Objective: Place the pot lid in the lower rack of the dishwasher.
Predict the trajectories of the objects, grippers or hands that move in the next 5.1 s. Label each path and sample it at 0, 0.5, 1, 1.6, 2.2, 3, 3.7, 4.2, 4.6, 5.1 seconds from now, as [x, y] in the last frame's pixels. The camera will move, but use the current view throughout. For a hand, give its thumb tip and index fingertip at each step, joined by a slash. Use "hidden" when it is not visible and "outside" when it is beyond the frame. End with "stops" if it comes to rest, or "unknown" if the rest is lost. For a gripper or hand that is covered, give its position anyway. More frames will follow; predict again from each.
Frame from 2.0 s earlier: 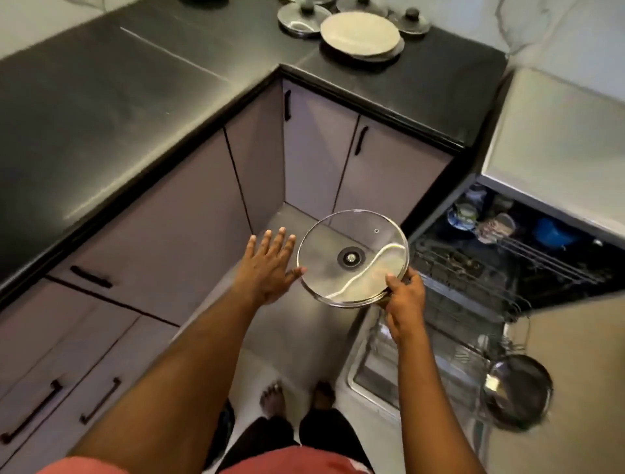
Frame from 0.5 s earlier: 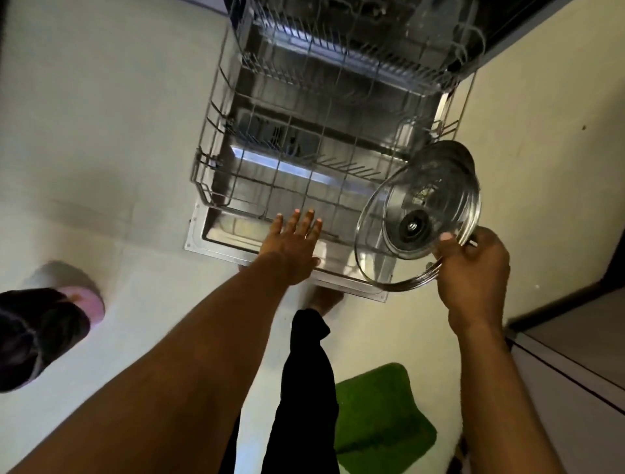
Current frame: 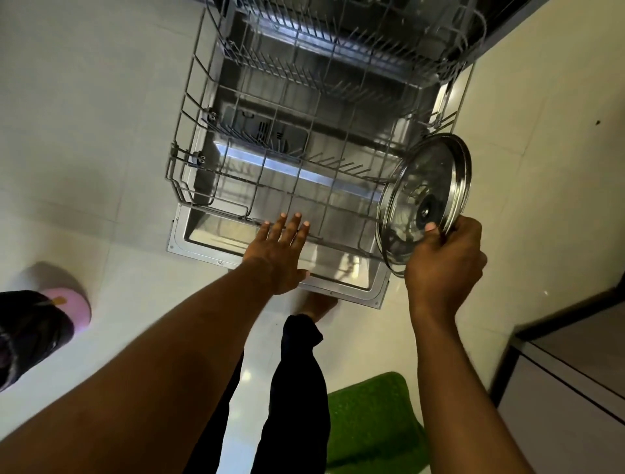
large glass pot lid: [424, 208] [413, 197] [422, 189] [421, 182] [404, 193] [391, 193] [387, 190] hidden hidden hidden
left hand: [309, 266]/[305, 218] [310, 268]/[306, 218] [310, 270]/[306, 219] [310, 269]/[306, 219] [310, 270]/[306, 219] [311, 271]/[307, 219] [291, 214]/[286, 166] unknown
right hand: [437, 224]/[450, 221] [432, 200]/[445, 197] [461, 175]/[463, 179] [451, 173]/[461, 173] [431, 197]/[447, 197] [401, 201]/[424, 198] [319, 204]/[347, 172] unknown

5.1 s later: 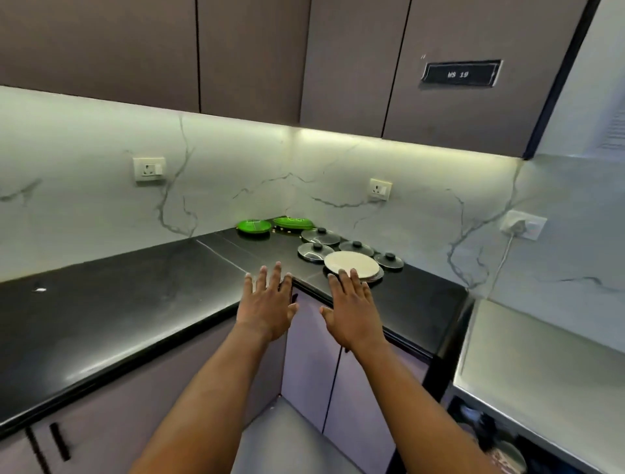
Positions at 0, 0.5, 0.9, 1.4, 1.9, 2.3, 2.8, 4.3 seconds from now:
glass pot lid with black knob: [321, 237] [321, 237] [321, 237] [321, 237] [321, 237] [321, 237] [321, 236] [335, 246]
left hand: [297, 299]/[288, 267] [282, 279]/[277, 256] [291, 260]/[286, 243] [293, 242]/[290, 230] [291, 251]/[292, 235] [290, 254]/[294, 242] [291, 250]/[296, 240] [303, 255]/[300, 231]
right hand: [322, 301]/[332, 268] [304, 270]/[312, 247] [310, 253]/[314, 237] [306, 238]/[310, 228] [308, 236]/[312, 229] [306, 237]/[310, 235] [306, 238]/[301, 233] [338, 250]/[342, 245]

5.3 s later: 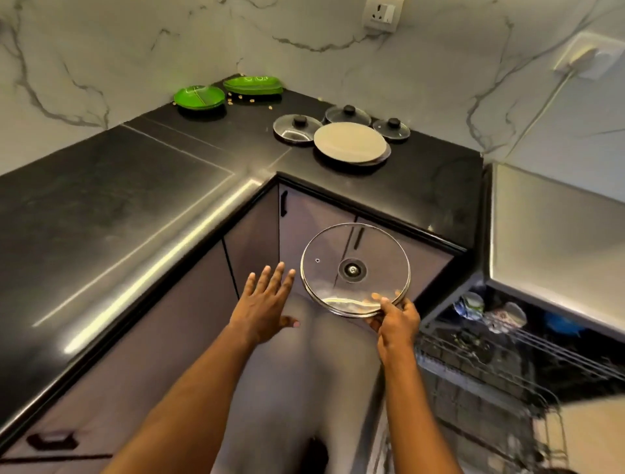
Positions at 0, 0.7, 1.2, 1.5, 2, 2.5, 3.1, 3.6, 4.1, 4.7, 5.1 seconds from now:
glass pot lid with black knob: [354, 270] [474, 463] outside outside outside outside outside outside outside outside outside
left hand: [302, 320]/[287, 265] outside/[420, 438] outside outside outside outside outside outside outside outside outside
right hand: [376, 296]/[386, 291] outside outside outside outside outside outside outside outside outside outside

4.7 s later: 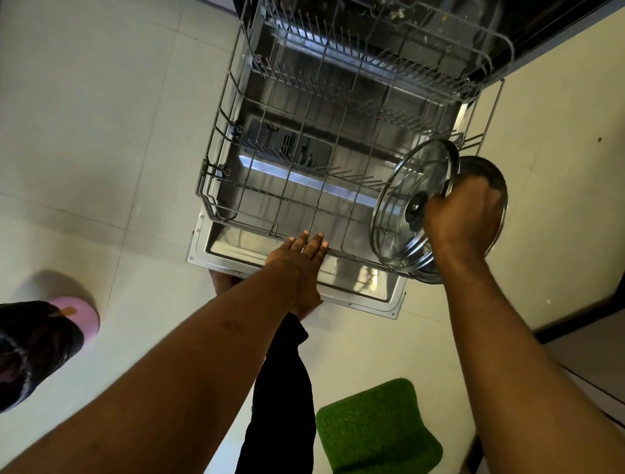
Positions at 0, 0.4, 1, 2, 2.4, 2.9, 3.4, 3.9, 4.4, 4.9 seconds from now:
glass pot lid with black knob: [415, 206] [397, 214] [391, 204] [418, 204] [423, 201] [415, 198] [412, 188] [412, 193] [400, 214] [386, 211]
right hand: [446, 194]/[453, 186] [406, 221]/[432, 209] [403, 203]/[429, 187] [435, 212]/[458, 193] [442, 204]/[461, 187] [431, 201]/[448, 181] [421, 203]/[446, 180] [416, 202]/[435, 177] [400, 246]/[428, 221] [381, 236]/[412, 213]

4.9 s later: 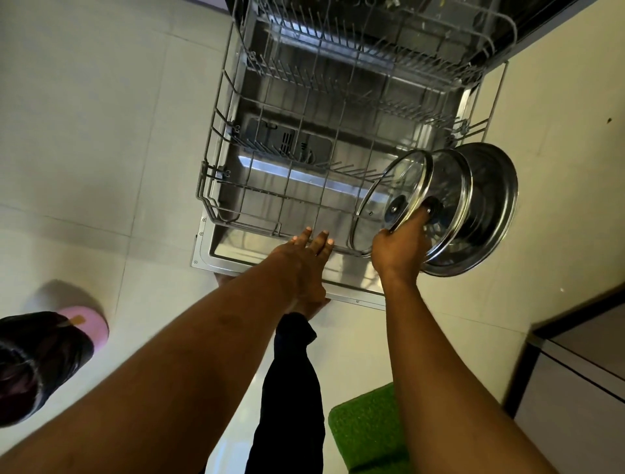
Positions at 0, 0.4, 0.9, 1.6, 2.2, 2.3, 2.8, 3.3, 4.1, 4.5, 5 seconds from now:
left hand: [327, 291]/[333, 235] [325, 291]/[333, 235] [318, 263]/[326, 217] outside unknown
right hand: [387, 230]/[418, 205] [387, 229]/[415, 205] [363, 223]/[414, 190] outside unknown

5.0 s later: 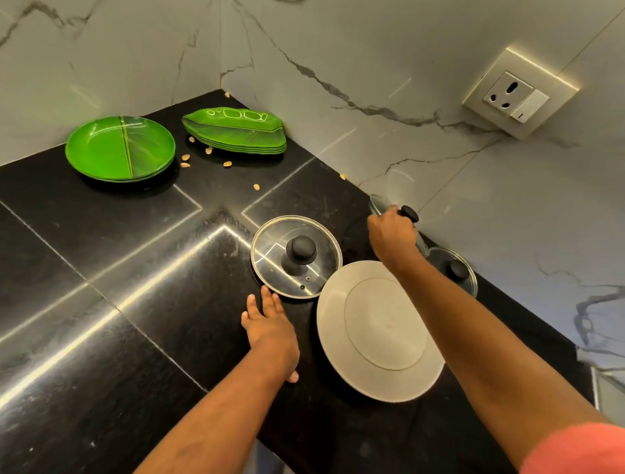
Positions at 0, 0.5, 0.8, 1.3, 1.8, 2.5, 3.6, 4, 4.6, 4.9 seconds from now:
smaller glass pot lid: [398, 223] [419, 233] [402, 308] outside outside outside outside outside outside outside
left hand: [288, 376]/[269, 292] [295, 374]/[271, 291] [303, 367]/[282, 309] outside outside outside outside outside outside outside
right hand: [381, 233]/[379, 222] [450, 253]/[470, 229] [433, 358]/[449, 341] outside outside outside outside outside outside outside

